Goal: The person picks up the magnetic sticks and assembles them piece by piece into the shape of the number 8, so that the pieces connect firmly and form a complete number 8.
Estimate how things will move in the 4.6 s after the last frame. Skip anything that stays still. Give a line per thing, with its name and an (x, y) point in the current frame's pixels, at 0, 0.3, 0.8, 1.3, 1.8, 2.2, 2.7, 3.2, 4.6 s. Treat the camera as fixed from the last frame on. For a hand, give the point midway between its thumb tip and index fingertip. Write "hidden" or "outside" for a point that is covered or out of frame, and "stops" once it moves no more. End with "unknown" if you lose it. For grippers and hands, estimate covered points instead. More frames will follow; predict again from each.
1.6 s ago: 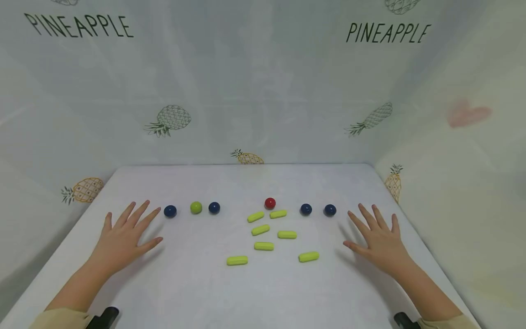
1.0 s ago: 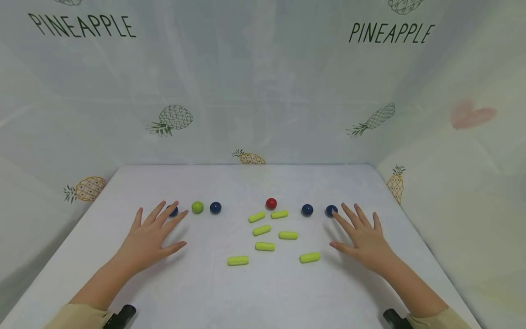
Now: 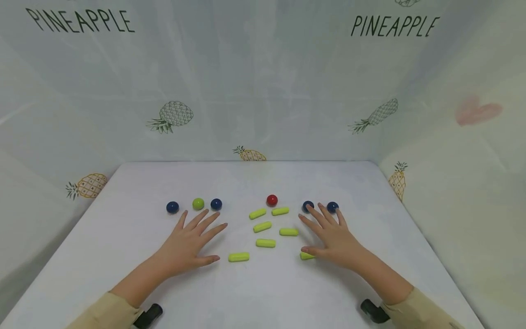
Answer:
lime green magnetic stick: (239, 257) (239, 257) (239, 257) (239, 257) (239, 256) (238, 255) (231, 244) (219, 231) (207, 218)
left hand: (222, 245) (230, 251) (239, 257) (237, 259) (236, 263) (235, 261) (226, 248) (215, 236) (204, 223)
right hand: (303, 236) (293, 240) (278, 248) (270, 255) (266, 257) (261, 252) (254, 237) (243, 225) (219, 207)

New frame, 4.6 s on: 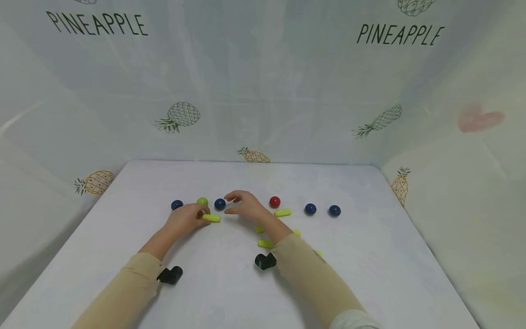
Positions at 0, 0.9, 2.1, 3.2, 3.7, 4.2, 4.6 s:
dark blue magnetic ball: (220, 204) (220, 204) (225, 207) (228, 216) stops
right hand: (223, 207) (217, 204) (221, 208) (225, 219) stops

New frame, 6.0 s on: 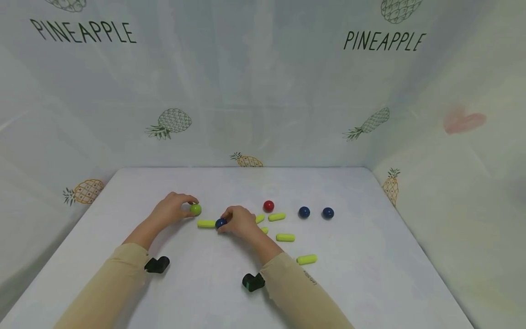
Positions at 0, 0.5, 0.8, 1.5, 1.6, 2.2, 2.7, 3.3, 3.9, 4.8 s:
lime green magnetic ball: (196, 209) (196, 210) (196, 211) (189, 214) (187, 215) (187, 221) (191, 223) stops
left hand: (193, 211) (194, 213) (193, 213) (187, 216) (186, 218) (186, 224) (190, 226) stops
right hand: (218, 228) (218, 228) (219, 228) (218, 228) (219, 228) (219, 228) (218, 228) (218, 228) (218, 228) (241, 228)

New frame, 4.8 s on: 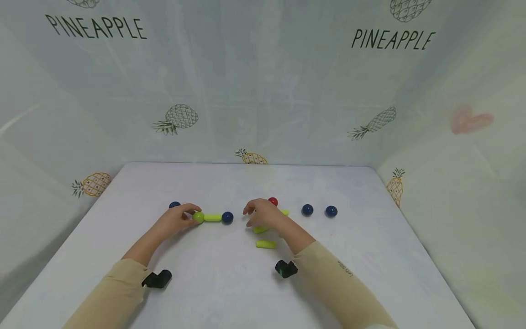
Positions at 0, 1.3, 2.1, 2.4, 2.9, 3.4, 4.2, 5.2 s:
lime green magnetic stick: (213, 218) (226, 211) (230, 208) (230, 208) (230, 208) (230, 208) (230, 207) hidden
dark blue magnetic ball: (228, 218) (240, 211) (243, 208) stops
lime green magnetic ball: (198, 218) (212, 212) (216, 208) stops
lime green magnetic stick: (265, 244) (265, 244) (262, 242) (257, 237) (242, 233) (228, 228) (221, 228) (215, 224)
left hand: (198, 219) (212, 213) (215, 210) stops
right hand: (245, 223) (261, 246) (260, 248) (255, 243) (239, 238) (225, 232) (218, 225) (213, 221)

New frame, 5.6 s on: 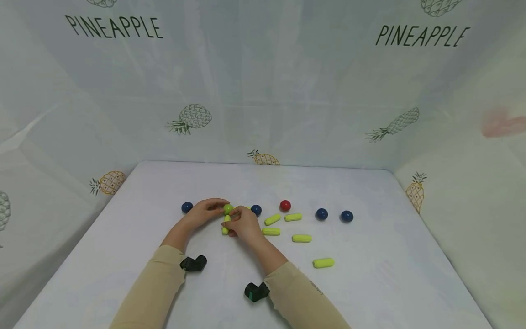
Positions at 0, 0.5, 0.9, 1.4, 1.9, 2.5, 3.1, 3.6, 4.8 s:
left hand: (225, 208) (226, 208) (225, 208) (226, 208) (226, 208) (226, 209) (220, 208) (204, 208) (190, 212)
right hand: (225, 222) (225, 222) (232, 221) (245, 217) (254, 214) stops

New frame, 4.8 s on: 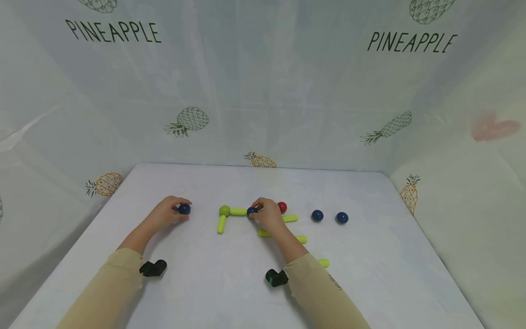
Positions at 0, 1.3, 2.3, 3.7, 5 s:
dark blue magnetic ball: (184, 209) (196, 218) (210, 230) (218, 237) (219, 236)
left hand: (187, 213) (199, 222) (214, 236) (225, 241) (221, 239)

